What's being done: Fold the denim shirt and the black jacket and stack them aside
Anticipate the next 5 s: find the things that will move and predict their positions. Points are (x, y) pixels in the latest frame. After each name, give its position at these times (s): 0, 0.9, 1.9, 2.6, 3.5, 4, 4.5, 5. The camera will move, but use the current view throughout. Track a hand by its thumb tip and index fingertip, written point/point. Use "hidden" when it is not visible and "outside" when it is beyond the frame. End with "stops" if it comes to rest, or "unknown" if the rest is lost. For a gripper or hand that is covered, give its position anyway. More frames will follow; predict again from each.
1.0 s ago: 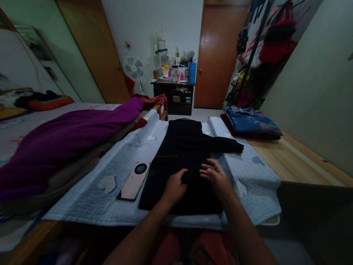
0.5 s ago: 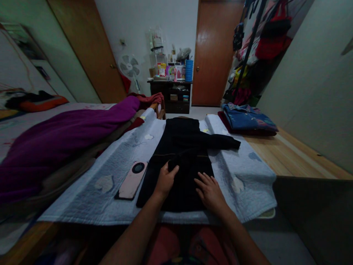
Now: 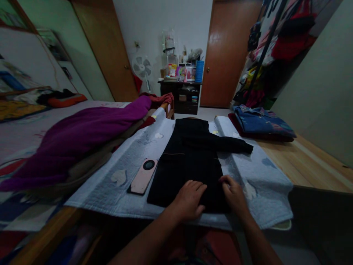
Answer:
left hand: (205, 209)/(210, 189) (160, 189)/(163, 178) (179, 145)/(180, 139) (180, 143)/(181, 139) (186, 128)/(183, 124) (187, 130)/(184, 124) (185, 129)/(186, 127) (187, 131)/(186, 126)
right hand: (223, 182)/(218, 180) (182, 177)/(180, 166) (187, 128)/(188, 123) (186, 139)/(189, 134) (206, 129)/(206, 127) (209, 136)/(211, 136) (212, 134)/(212, 135) (201, 130)/(200, 126)

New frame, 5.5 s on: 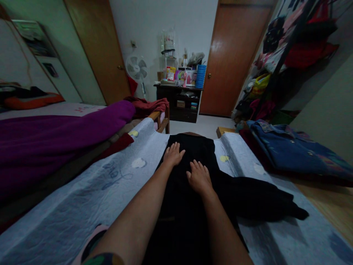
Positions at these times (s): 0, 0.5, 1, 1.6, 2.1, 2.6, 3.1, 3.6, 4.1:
left hand: (184, 150)/(180, 144) (184, 144)/(177, 140) (180, 148)/(182, 145) (185, 153)/(181, 145) (184, 147)/(180, 143) (180, 143)/(176, 139) stops

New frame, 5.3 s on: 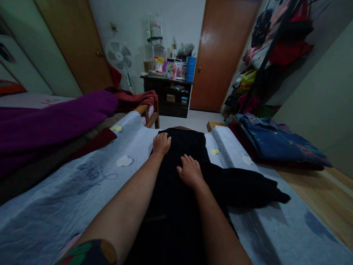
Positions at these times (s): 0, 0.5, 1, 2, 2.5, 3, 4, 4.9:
black jacket: (180, 211) (179, 210) (176, 211) (179, 204) (186, 206) (186, 205) outside (174, 228)
left hand: (170, 138)/(169, 136) (171, 140)/(169, 140) (171, 147)/(170, 142) (173, 174)/(169, 162) (173, 174)/(169, 162) (173, 174)/(169, 162) (173, 249)/(187, 232) (130, 254)/(131, 219)
right hand: (178, 167)/(181, 157) (178, 167)/(181, 157) (178, 167)/(181, 157) (180, 168)/(187, 157) (226, 171)/(227, 169) (258, 183)/(254, 180) outside (212, 214)/(205, 204)

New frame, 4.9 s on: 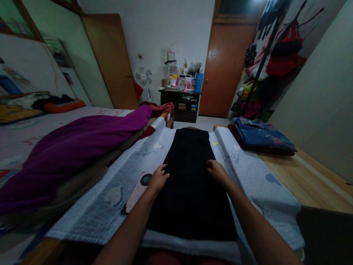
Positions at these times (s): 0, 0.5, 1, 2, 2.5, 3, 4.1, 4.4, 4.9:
left hand: (171, 174)/(169, 164) (173, 181)/(169, 167) (175, 167)/(173, 155) unknown
right hand: (209, 168)/(206, 165) (205, 163)/(200, 159) (204, 162)/(201, 158) (207, 164)/(201, 162) (208, 166)/(201, 163) (208, 165)/(202, 163) (207, 165)/(203, 163) (206, 165)/(202, 162) (207, 164)/(205, 161)

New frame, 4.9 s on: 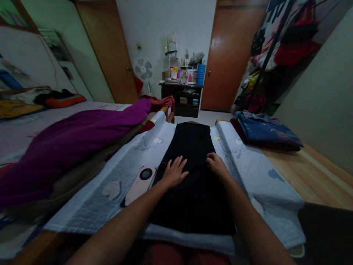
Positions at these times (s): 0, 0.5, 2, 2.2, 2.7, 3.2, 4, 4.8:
left hand: (188, 173)/(187, 160) (188, 180)/(189, 171) (196, 195)/(186, 171) (196, 194)/(186, 171) (187, 166)/(180, 156) (188, 170)/(180, 156) (188, 169)/(181, 156) (180, 169)/(181, 157)
right hand: (207, 159)/(205, 155) (196, 172)/(198, 161) (181, 157)/(183, 148) (182, 156)/(184, 148) (181, 146)/(182, 141) (178, 143)/(180, 138) (183, 152)/(184, 145) (182, 188)/(183, 174)

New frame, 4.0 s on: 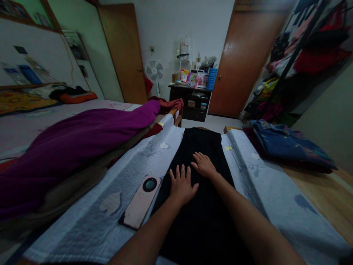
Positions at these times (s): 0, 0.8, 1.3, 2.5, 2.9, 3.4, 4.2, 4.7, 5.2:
pink smartphone: (142, 201) (142, 201) (142, 201) (151, 189) (145, 178) (143, 180) (144, 180) (147, 178) (153, 185)
left hand: (197, 184)/(189, 167) (188, 183)/(190, 169) (188, 206)/(190, 190) (152, 197)/(152, 180) (142, 184)/(147, 175) (138, 190)/(143, 172) (143, 190)/(143, 174) (144, 183)/(146, 177) (155, 191)/(154, 182)
right hand: (192, 162)/(193, 154) (190, 209)/(191, 190) (198, 214)/(195, 199) (195, 221)/(196, 197) stops

